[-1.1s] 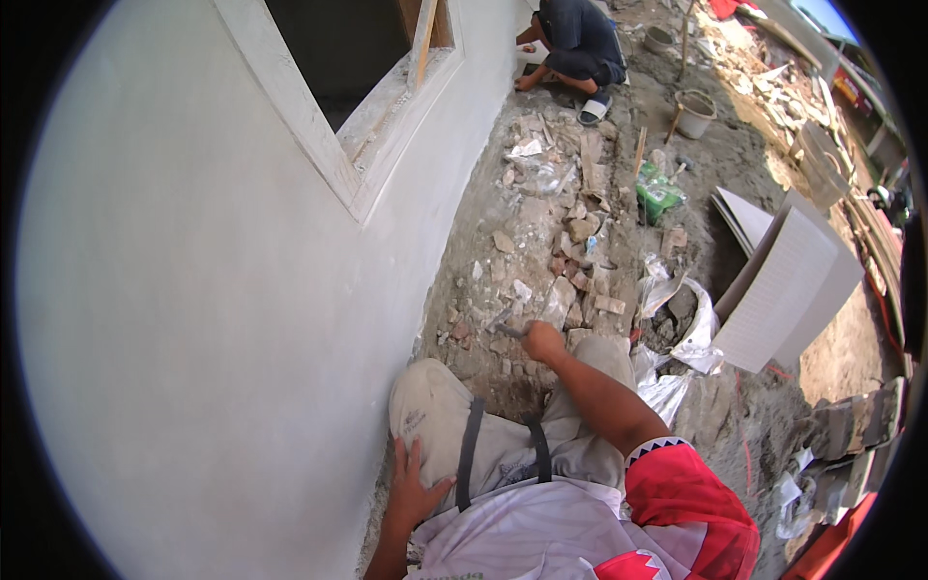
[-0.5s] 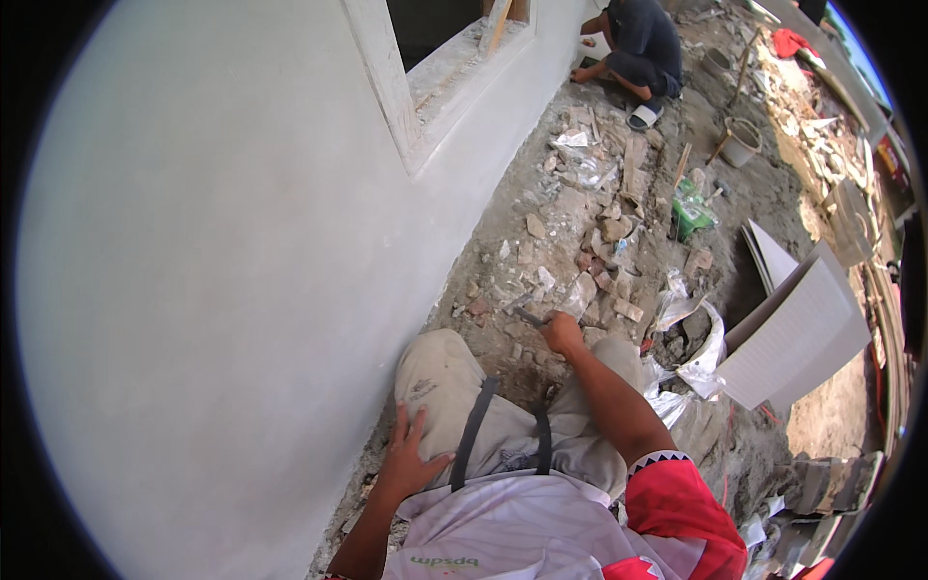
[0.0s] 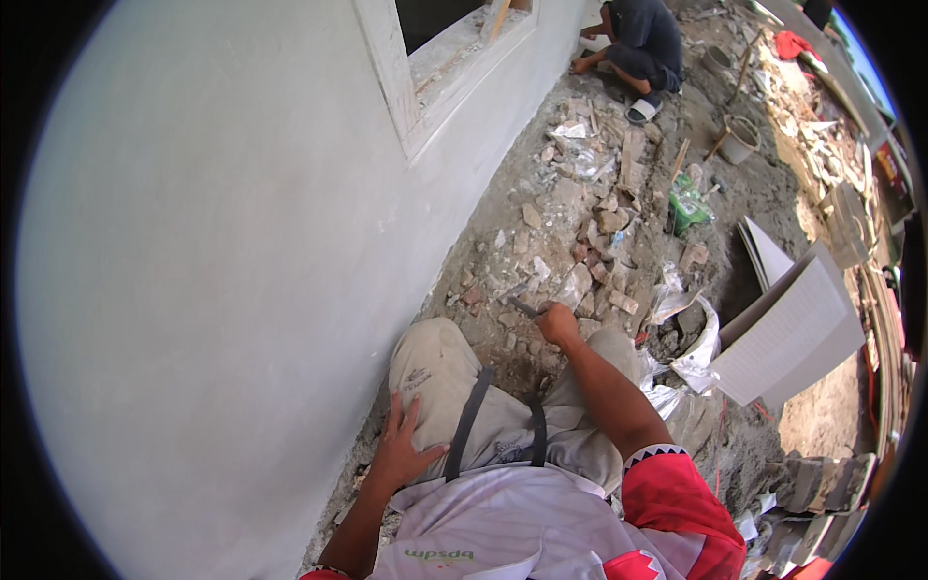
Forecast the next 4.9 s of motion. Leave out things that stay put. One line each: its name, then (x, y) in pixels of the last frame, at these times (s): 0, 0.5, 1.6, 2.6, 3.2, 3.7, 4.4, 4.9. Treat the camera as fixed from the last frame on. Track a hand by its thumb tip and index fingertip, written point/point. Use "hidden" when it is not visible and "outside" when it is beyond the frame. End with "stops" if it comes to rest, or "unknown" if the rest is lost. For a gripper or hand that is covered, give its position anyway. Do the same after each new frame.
hammer with gray metal handle: (523, 306) (522, 307) (524, 307) (523, 308) (518, 300) (523, 312) (519, 440) (522, 441)
left hand: (447, 450)/(415, 397) (448, 451)/(416, 393) (453, 446)/(421, 393) (428, 421)/(407, 377) (139, 404)/(106, 386) (77, 285)/(52, 228) (98, 323)/(73, 278) (97, 318)/(66, 260)
right hand: (540, 318)/(539, 314) (539, 318)/(540, 313) (541, 321)/(544, 315) (540, 318)/(541, 316) (537, 308)/(538, 308) (535, 337)/(537, 334) (526, 466)/(530, 471) (531, 463)/(535, 462)

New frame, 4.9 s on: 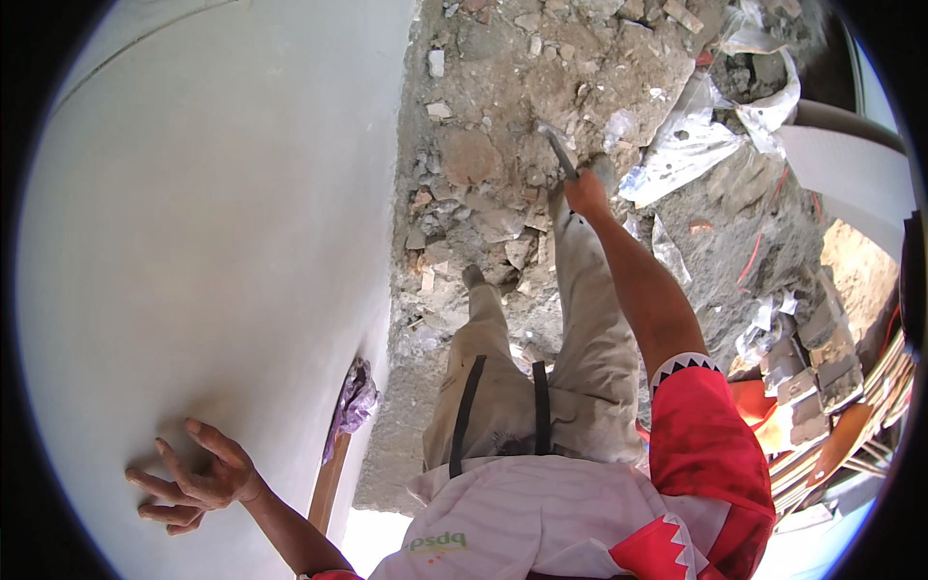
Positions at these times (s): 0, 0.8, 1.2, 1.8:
hammer with gray metal handle: (561, 155) (538, 167) (434, 281) (477, 218)
left hand: (185, 418)/(155, 433) (249, 463)/(235, 467) (303, 502)/(291, 506) (300, 474)/(284, 483)
right hand: (570, 182)/(576, 178) (522, 199)/(520, 208) (423, 300)/(422, 307) (447, 247)/(444, 243)

